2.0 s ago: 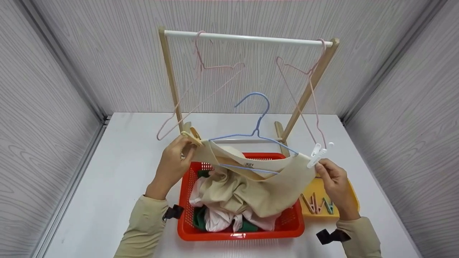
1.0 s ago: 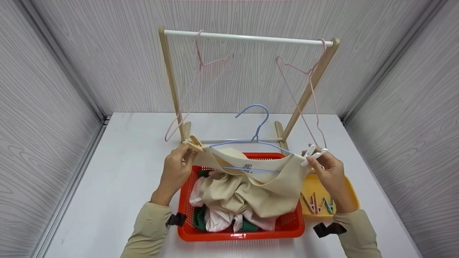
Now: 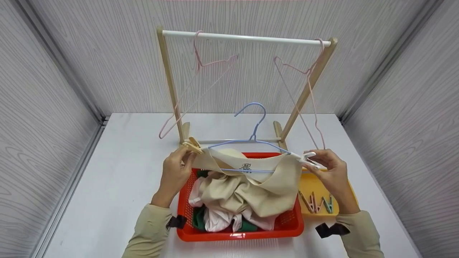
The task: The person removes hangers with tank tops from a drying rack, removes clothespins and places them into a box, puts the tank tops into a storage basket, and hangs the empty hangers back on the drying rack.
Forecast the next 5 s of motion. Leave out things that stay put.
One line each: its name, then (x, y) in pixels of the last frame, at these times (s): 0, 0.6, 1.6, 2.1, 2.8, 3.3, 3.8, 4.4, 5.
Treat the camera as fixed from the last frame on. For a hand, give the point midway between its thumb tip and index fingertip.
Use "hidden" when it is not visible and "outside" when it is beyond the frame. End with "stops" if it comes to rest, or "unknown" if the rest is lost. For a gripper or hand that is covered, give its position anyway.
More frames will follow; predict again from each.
white clothespin: (309, 160) (313, 159) (316, 162) (315, 168) (309, 176) (303, 184) stops
right hand: (304, 157) (308, 156) (313, 159) (310, 163) (301, 171) (294, 176) (295, 178) (298, 176) (293, 174)

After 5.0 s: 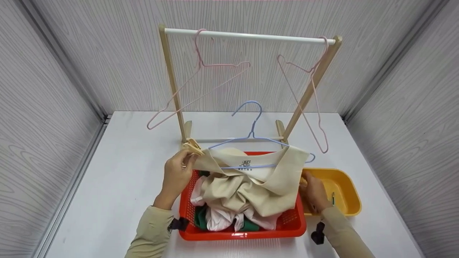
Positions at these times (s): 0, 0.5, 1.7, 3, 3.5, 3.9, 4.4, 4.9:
beige tank top: (248, 186) (248, 185) (247, 185) (247, 185) (246, 186) (243, 191) stops
right hand: (296, 174) (300, 178) (303, 174) (275, 167) (247, 167) (227, 167) (210, 160) (201, 152)

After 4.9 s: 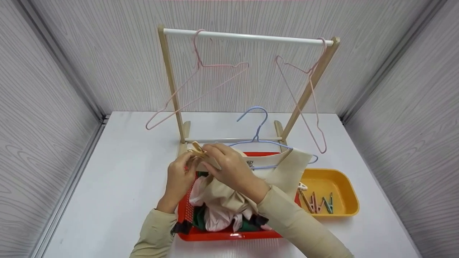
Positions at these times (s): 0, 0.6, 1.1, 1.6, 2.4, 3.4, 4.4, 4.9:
beige tank top: (240, 193) (238, 196) (239, 198) (238, 198) (237, 197) (237, 191) (245, 186) (246, 185)
pale yellow clothespin: (198, 150) (199, 153) (198, 158) (200, 161) (205, 161) (226, 173) (253, 173) (268, 175)
right hand: (200, 152) (194, 149) (194, 151) (196, 154) (202, 156) (221, 170) (248, 171) (264, 171)

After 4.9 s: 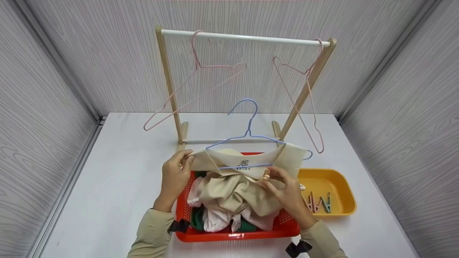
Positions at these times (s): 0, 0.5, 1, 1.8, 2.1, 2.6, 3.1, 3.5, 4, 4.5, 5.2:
pale yellow clothespin: (266, 175) (282, 174) (294, 173) (310, 173) (313, 174) (315, 173) (316, 175) (317, 179) (319, 183) (316, 185) (310, 185)
right hand: (262, 171) (276, 171) (289, 170) (306, 168) (308, 170) (311, 168) (311, 169) (311, 172) (314, 179) (312, 180) (310, 175)

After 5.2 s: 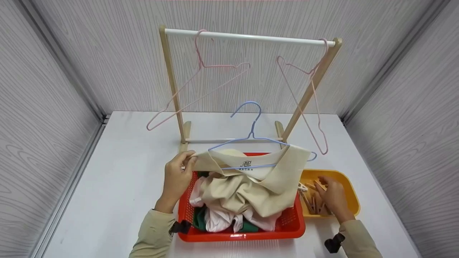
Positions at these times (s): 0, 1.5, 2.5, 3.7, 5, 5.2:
blue wire hanger: (251, 149) (252, 151) (254, 154) (235, 158) (232, 154) (232, 153)
right hand: (313, 177) (314, 157) (302, 153) (287, 158) (310, 156) (313, 157)

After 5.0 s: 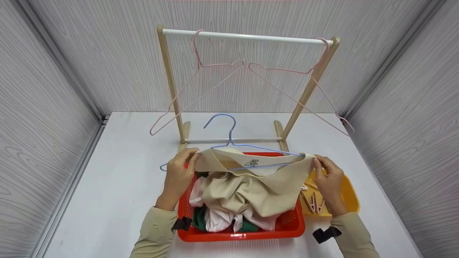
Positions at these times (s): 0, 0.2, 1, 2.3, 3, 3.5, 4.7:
blue wire hanger: (232, 154) (231, 153) (229, 150) (234, 159) (234, 160) (236, 161) (239, 164)
beige tank top: (250, 186) (250, 185) (246, 186) (240, 186) stops
left hand: (197, 150) (197, 150) (197, 150) (201, 152) (202, 153) (203, 154) (206, 155)
right hand: (309, 155) (313, 156) (297, 170) (256, 209) (270, 187) (284, 174) (294, 166)

